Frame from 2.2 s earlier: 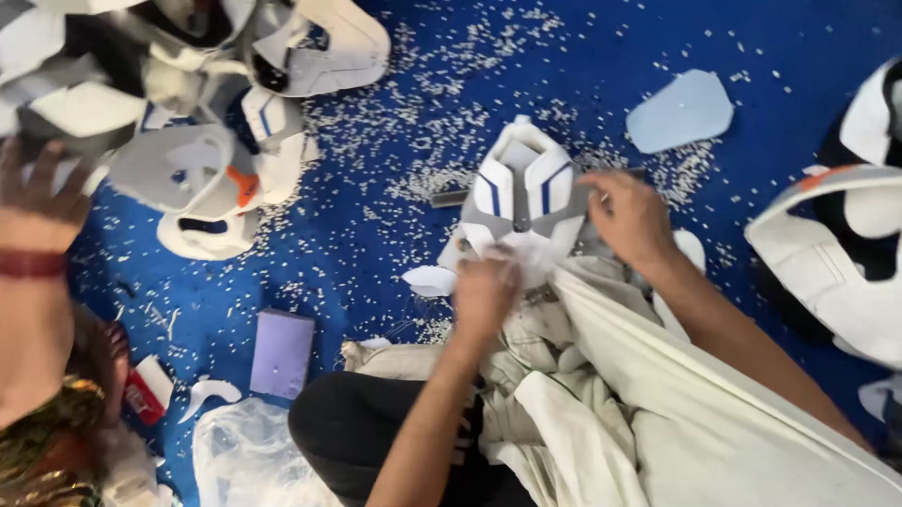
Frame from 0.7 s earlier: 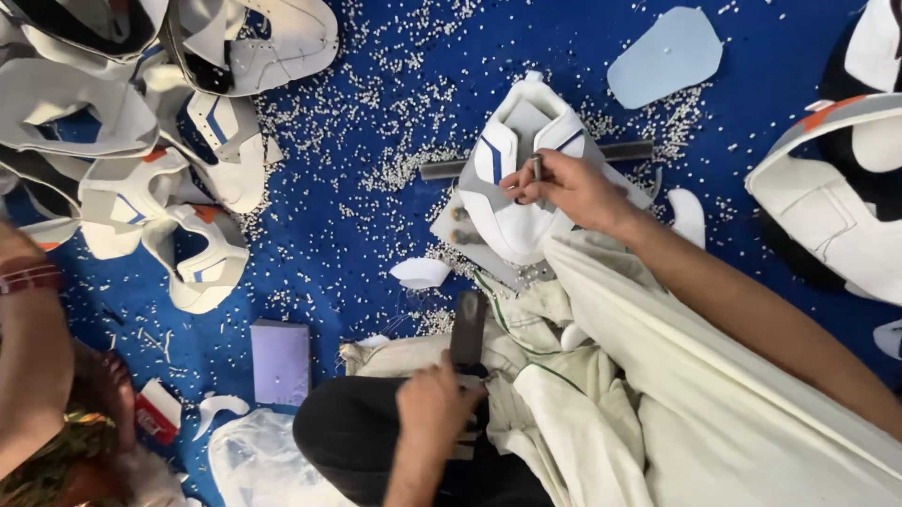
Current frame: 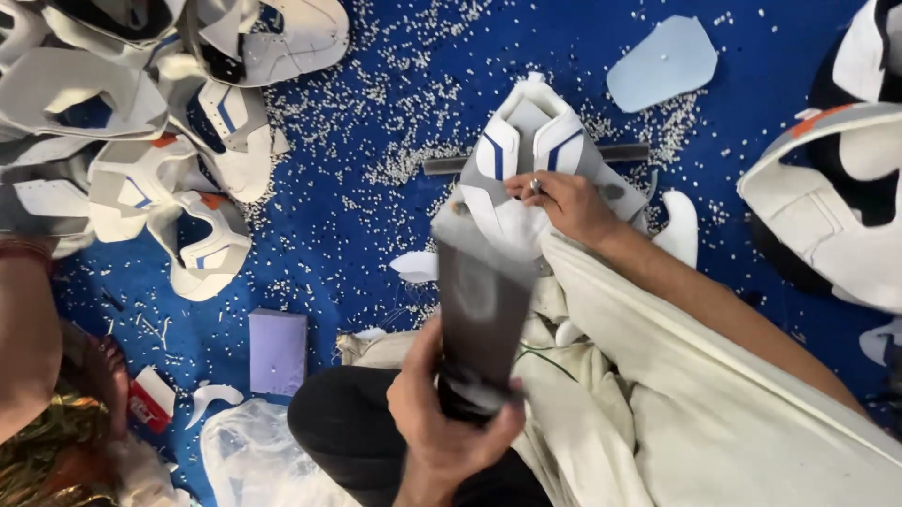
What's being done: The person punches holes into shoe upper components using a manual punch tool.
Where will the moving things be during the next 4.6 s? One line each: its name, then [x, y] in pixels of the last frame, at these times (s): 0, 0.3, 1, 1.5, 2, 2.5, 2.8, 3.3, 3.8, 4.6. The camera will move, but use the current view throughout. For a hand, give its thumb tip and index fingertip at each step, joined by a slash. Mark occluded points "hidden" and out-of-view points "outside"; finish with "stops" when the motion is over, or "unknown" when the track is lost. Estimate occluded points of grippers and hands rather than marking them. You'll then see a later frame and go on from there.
metal hole punch: [536, 187] [533, 191] [538, 170] [545, 150] [551, 129] [564, 110] [543, 136] [499, 168] [503, 178] [500, 161]
flat metal striking bar with wrapped handle: [479, 345] [500, 265] [503, 254] [505, 254] [490, 251] [507, 247] [444, 402] [427, 290] [391, 394] [380, 447]
left hand: [511, 378]/[440, 313] [520, 311]/[493, 304] [523, 298]/[497, 291] [528, 292]/[497, 285] [521, 296]/[494, 284] [528, 295]/[498, 288] [526, 321]/[493, 301] [475, 330]/[452, 330] [491, 385]/[431, 355] [485, 361]/[436, 339]
right hand: [529, 194]/[512, 183] [535, 208]/[519, 195] [535, 186]/[523, 170] [537, 160]/[524, 153] [539, 128]/[539, 150] [555, 119]/[559, 122] [540, 132]/[537, 142] [494, 175]/[490, 174] [500, 175]/[496, 181] [493, 163]/[490, 168]

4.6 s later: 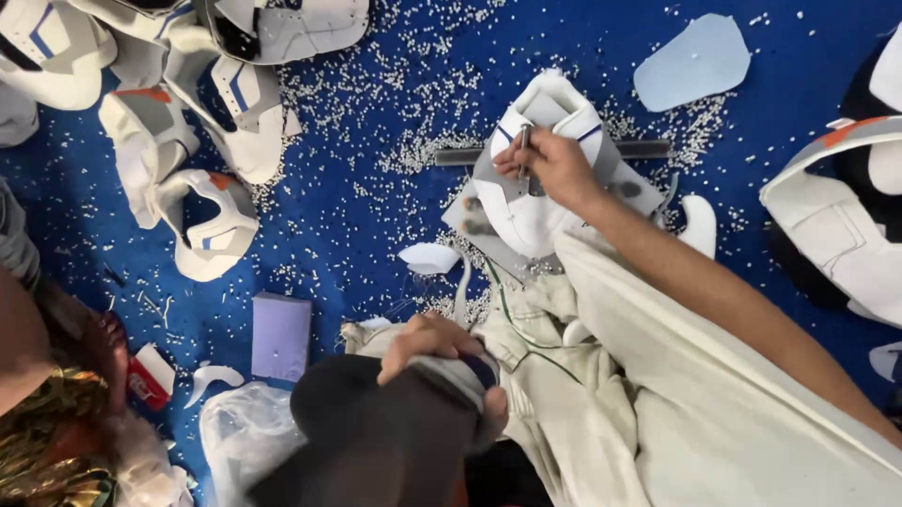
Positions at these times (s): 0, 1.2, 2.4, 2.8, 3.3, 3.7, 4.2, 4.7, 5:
metal hole punch: [524, 149] [533, 136] [591, 81] [634, 140] [663, 156] [867, 162] hidden hidden hidden
flat metal striking bar with wrapped handle: [395, 437] [495, 231] [495, 345] stops
white and grey shoe upper with blue stripes: [843, 218] [843, 218] [843, 218] [843, 218] [843, 218] [894, 221] [618, 110] [550, 131] [536, 100]
left hand: [508, 354]/[458, 329] [514, 276]/[480, 263] [1, 201]/outside [520, 150]/[485, 126] [465, 309]/[459, 285] [478, 268]/[471, 246] [526, 252]/[495, 183] [493, 136]/[494, 115] [497, 157]/[495, 120]
right hand: [517, 150]/[514, 156] [527, 151]/[508, 143] [611, 75]/[600, 75] [624, 146]/[610, 129] [673, 157]/[639, 153] [839, 148]/[865, 121] [646, 230]/[629, 222] [627, 132]/[686, 70] [592, 98]/[576, 61]

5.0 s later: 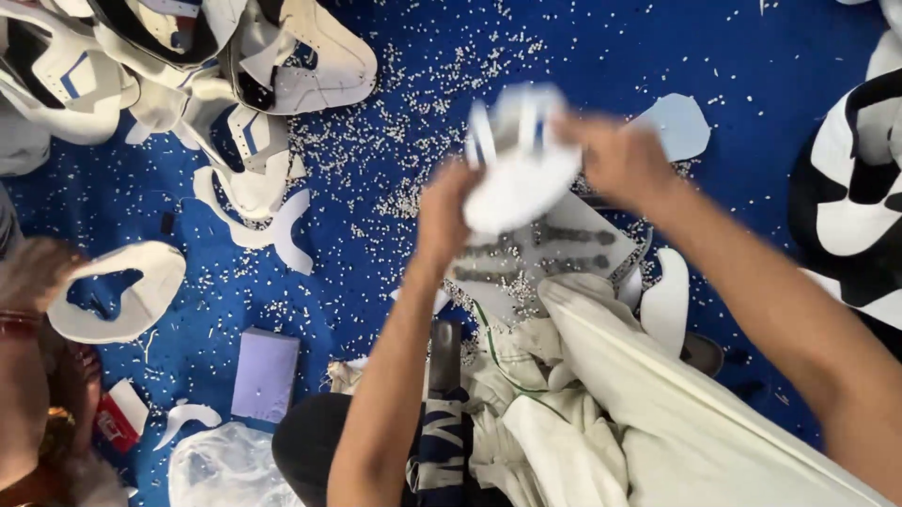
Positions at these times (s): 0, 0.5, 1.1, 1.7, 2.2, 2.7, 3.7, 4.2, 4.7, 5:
metal hole punch: hidden hidden [580, 191] [524, 218] [536, 199] [543, 189] hidden hidden [498, 210] [502, 202]
flat metal striking bar with wrapped handle: [441, 394] [441, 394] [455, 369] [451, 346] [475, 293] [492, 288] [519, 250] [514, 253] [379, 476] [469, 289]
white and grey shoe upper with blue stripes: [519, 158] [523, 219] stops
left hand: [482, 206]/[481, 174] [516, 307]/[527, 268] [471, 409]/[436, 359] [494, 412]/[425, 352] [506, 353]/[478, 340] [515, 339]/[485, 326] [520, 309]/[490, 289] [520, 302]/[490, 292] [486, 408]/[437, 398] [489, 334]/[464, 328]
right hand: [568, 159]/[553, 128] [563, 234]/[552, 211] [570, 199]/[567, 192] [525, 228]/[519, 231] [529, 201]/[527, 209] [532, 197]/[527, 199] [540, 187]/[527, 184] [547, 179]/[538, 182] [492, 218]/[490, 220] [496, 228]/[487, 224]

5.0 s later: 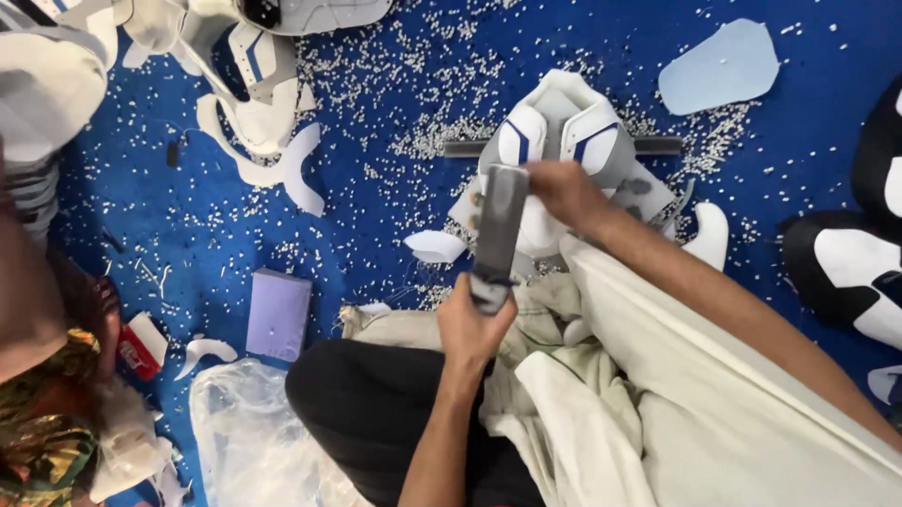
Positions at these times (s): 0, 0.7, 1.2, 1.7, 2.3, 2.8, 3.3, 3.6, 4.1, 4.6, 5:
metal hole punch: [533, 147] [545, 125] [553, 109] [546, 103] [598, 129] [658, 160] [615, 161] [595, 161] [568, 161] [564, 194] [576, 151]
flat metal striking bar with wrapped handle: [496, 242] [516, 218] [486, 252] [422, 375] [486, 348] [486, 348] [486, 348] [486, 348] [479, 355] [533, 250] [452, 376]
white and grey shoe upper with blue stripes: [555, 158] [555, 158] [555, 158] [555, 158] [560, 128] hidden hidden hidden hidden hidden hidden
black and white shoe upper: [879, 155] [879, 155] [879, 155] [879, 155] outside [667, 186] [569, 72] [561, 154] stops
left hand: [513, 292]/[486, 284] [528, 274]/[494, 255] [523, 290]/[486, 270] [511, 266]/[460, 235] [500, 119]/[487, 118] [592, 235]/[617, 188] [504, 138]/[527, 104] [534, 263]/[559, 226] [493, 368]/[464, 324] [539, 306]/[513, 283] [539, 332]/[498, 309]
right hand: [525, 176]/[515, 171] [545, 121]/[536, 123] [549, 109]/[541, 114] [551, 99]/[539, 104] outside [628, 177]/[605, 172] [628, 87]/[583, 59] [612, 202]/[584, 183] [563, 169]/[558, 170] [563, 192]/[542, 172] [565, 155]/[556, 158]

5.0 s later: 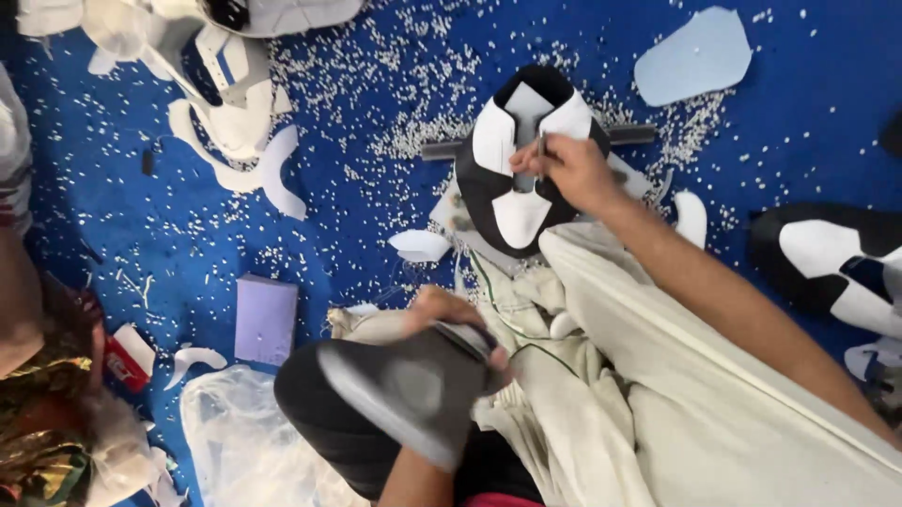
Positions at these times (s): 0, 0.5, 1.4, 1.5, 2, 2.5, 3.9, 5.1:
metal hole punch: [541, 155] [540, 148] [537, 135] [556, 104] [587, 72] [497, 174] [506, 115] hidden
flat metal striking bar with wrapped handle: [416, 387] [512, 227] [496, 217] [489, 226] [447, 262] [423, 414] [428, 285] [460, 336]
black and white shoe upper: [527, 161] [527, 161] [527, 161] [527, 161] [527, 161] [527, 161] [527, 161] outside
left hand: [506, 337]/[466, 316] [524, 282]/[489, 268] [519, 265]/[489, 255] [519, 287]/[484, 273] [483, 311]/[455, 302] [495, 337]/[459, 318] [490, 304]/[452, 285] [441, 20]/[419, 28]
right hand: [531, 159]/[523, 162] [539, 157]/[527, 152] [542, 131]/[532, 139] [550, 98]/[542, 112] [576, 74]/[578, 75] [498, 177]/[493, 181] [502, 114]/[499, 124] outside

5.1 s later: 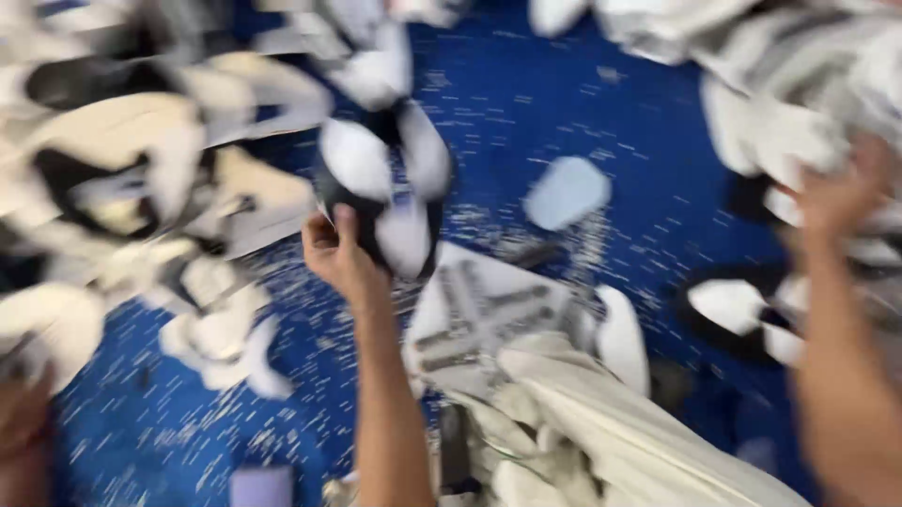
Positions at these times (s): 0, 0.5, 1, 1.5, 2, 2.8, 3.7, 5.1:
metal hole punch: hidden [509, 312] [447, 197] hidden hidden hidden hidden [470, 284]
flat metal striking bar with wrapped handle: [455, 458] [455, 458] [455, 458] [455, 458] [455, 458] [455, 458] [455, 458] [441, 485]
white and grey shoe upper with blue stripes: [782, 127] [454, 355] [404, 218] [451, 297] [446, 307] [463, 298] [466, 291] [466, 287]
long dark metal rail: [486, 275] [486, 275] [486, 275] [486, 275] [486, 275] [465, 278] stops
left hand: [358, 223]/[344, 230] [450, 347]/[432, 322] [385, 272]/[380, 235] [471, 376]/[478, 343] [441, 365]/[404, 347] [441, 344]/[387, 302] [445, 338]/[405, 303] outside/[428, 462]
right hand: [778, 165]/[862, 144] [492, 326]/[466, 304] [435, 219]/[415, 192] [519, 337]/[480, 313] [522, 300]/[524, 260] [547, 270]/[553, 252] [538, 271]/[548, 252] [466, 289]/[464, 288]

